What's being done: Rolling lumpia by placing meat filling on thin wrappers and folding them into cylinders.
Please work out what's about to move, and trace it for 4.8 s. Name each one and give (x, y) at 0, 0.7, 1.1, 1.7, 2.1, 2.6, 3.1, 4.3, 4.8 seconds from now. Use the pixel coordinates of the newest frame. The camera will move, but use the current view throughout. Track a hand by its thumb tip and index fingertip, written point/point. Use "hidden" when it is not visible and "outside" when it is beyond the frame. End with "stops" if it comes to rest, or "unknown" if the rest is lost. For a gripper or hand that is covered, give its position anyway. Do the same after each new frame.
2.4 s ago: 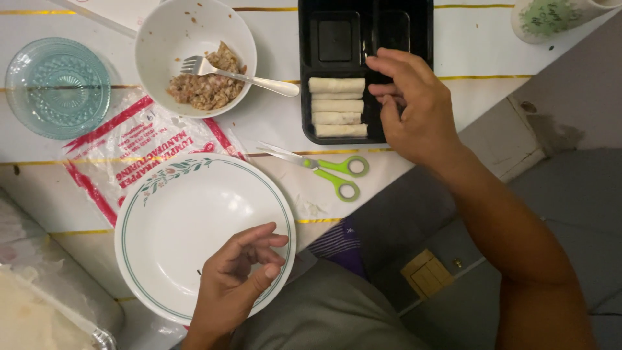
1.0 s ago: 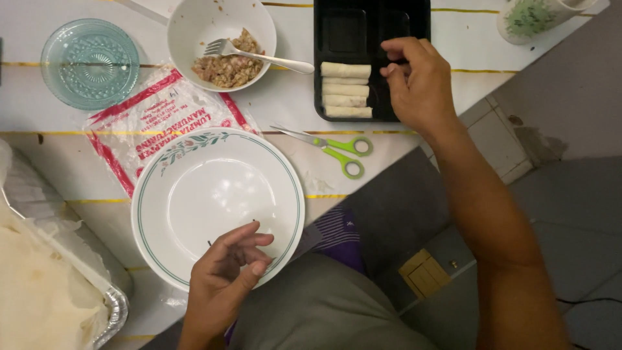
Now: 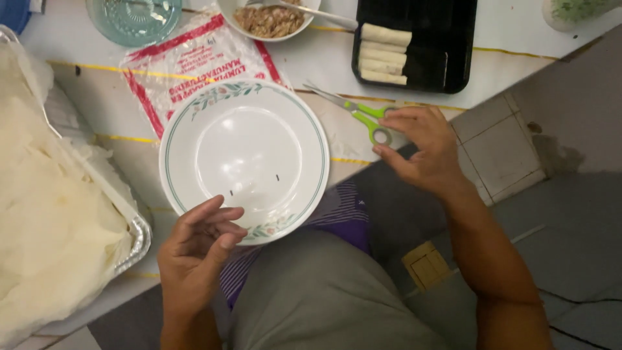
thin round lumpia wrapper: hidden hidden hidden hidden hidden hidden hidden (37, 202) (10, 226)
left hand: (234, 235)/(219, 201) (220, 255)/(205, 224) (208, 254)/(191, 225) (128, 316)/(101, 289) outside outside (10, 173)/(0, 170) (4, 217)/outside outside
right hand: (372, 146)/(380, 123) (323, 133)/(324, 133) (335, 146)/(332, 135) (295, 159)/(296, 150) (307, 145)/(304, 132) (317, 137)/(315, 122) (295, 143)/(296, 124) stops

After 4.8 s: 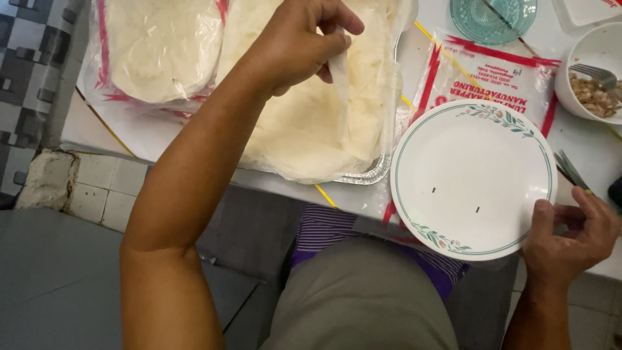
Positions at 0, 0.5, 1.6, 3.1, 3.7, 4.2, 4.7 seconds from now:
thin round lumpia wrapper: (340, 92) (341, 97) (335, 91) (340, 92) (337, 87) (332, 61) (379, 56)
left hand: (341, 39)/(357, 35) (345, 46)/(350, 45) (254, 157)/(259, 126) (309, 180)/(306, 164) (305, 184)/(299, 169) (304, 185)/(300, 168) (319, 173)/(286, 118)
right hand: (546, 201)/(576, 190) (528, 189)/(557, 182) (372, 124)/(368, 104) (373, 86)/(369, 82) (375, 50)/(369, 49) (372, 4)/(361, 0) outside/(476, 12)

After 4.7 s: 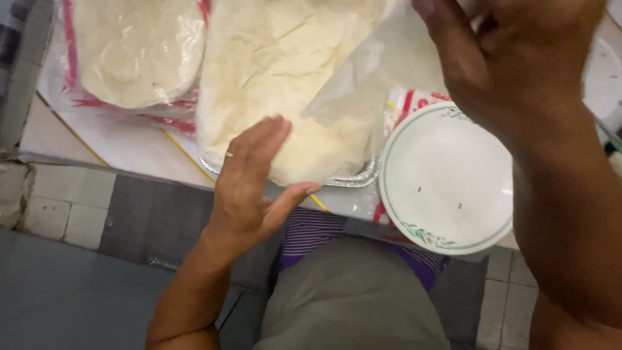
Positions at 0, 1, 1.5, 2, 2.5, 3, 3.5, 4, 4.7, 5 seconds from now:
thin round lumpia wrapper: (379, 68) (465, 213) (483, 191) (465, 188) (457, 179) (450, 178) stops
left hand: (319, 183)/(287, 129) (431, 209)/(429, 205) (417, 217)/(416, 192) (430, 217)/(433, 210) (435, 239)/(432, 211) (435, 250)/(432, 219) (435, 251)/(430, 221) (421, 235)/(416, 215) (426, 238)/(422, 216) (425, 240)/(421, 216)
right hand: outside/(470, 29) (481, 173)/(478, 168) (533, 133)/(496, 125) (496, 172)/(494, 137) (484, 151)/(481, 134) (476, 152)/(481, 130) (485, 175)/(485, 138) (486, 158)/(487, 140) (489, 170)/(493, 136) (493, 170)/(498, 136)

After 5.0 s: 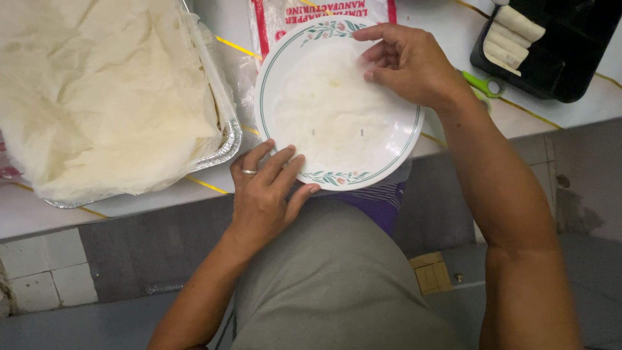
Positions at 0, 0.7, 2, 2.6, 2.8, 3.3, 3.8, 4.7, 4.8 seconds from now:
right hand: (367, 77)/(355, 37) (362, 77)/(354, 38) (360, 79)/(357, 39) (362, 76)/(357, 36) (365, 71)/(362, 33) (360, 93)/(363, 67) (374, 81)/(383, 46) (440, 88)/(451, 73) (437, 89)/(451, 74)

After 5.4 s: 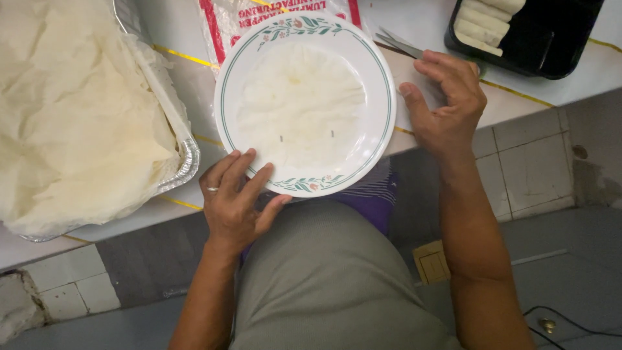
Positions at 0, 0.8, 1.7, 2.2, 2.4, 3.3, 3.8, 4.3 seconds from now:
right hand: (402, 82)/(416, 64) (405, 81)/(418, 63) (397, 80)/(412, 60) (327, 111)/(346, 34) (328, 110)/(350, 34) (432, 83)/(459, 52) (432, 90)/(451, 65) (419, 92)/(434, 66)

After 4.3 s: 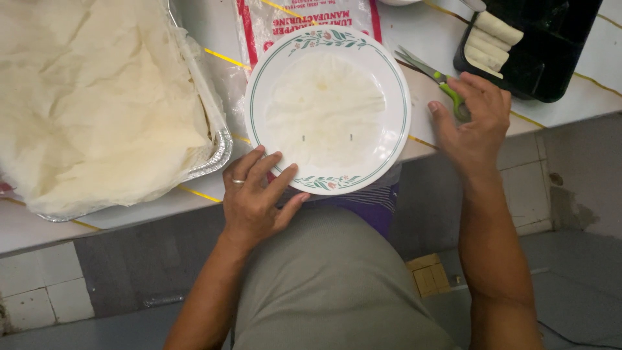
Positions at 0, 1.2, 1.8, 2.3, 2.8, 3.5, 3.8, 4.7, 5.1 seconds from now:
metal fork: (472, 3) outside outside outside outside outside outside outside outside
left hand: (309, 189)/(294, 171) (314, 212)/(300, 182) (323, 27)/outside outside outside outside outside outside outside
right hand: (434, 103)/(449, 81) (450, 3)/outside unknown

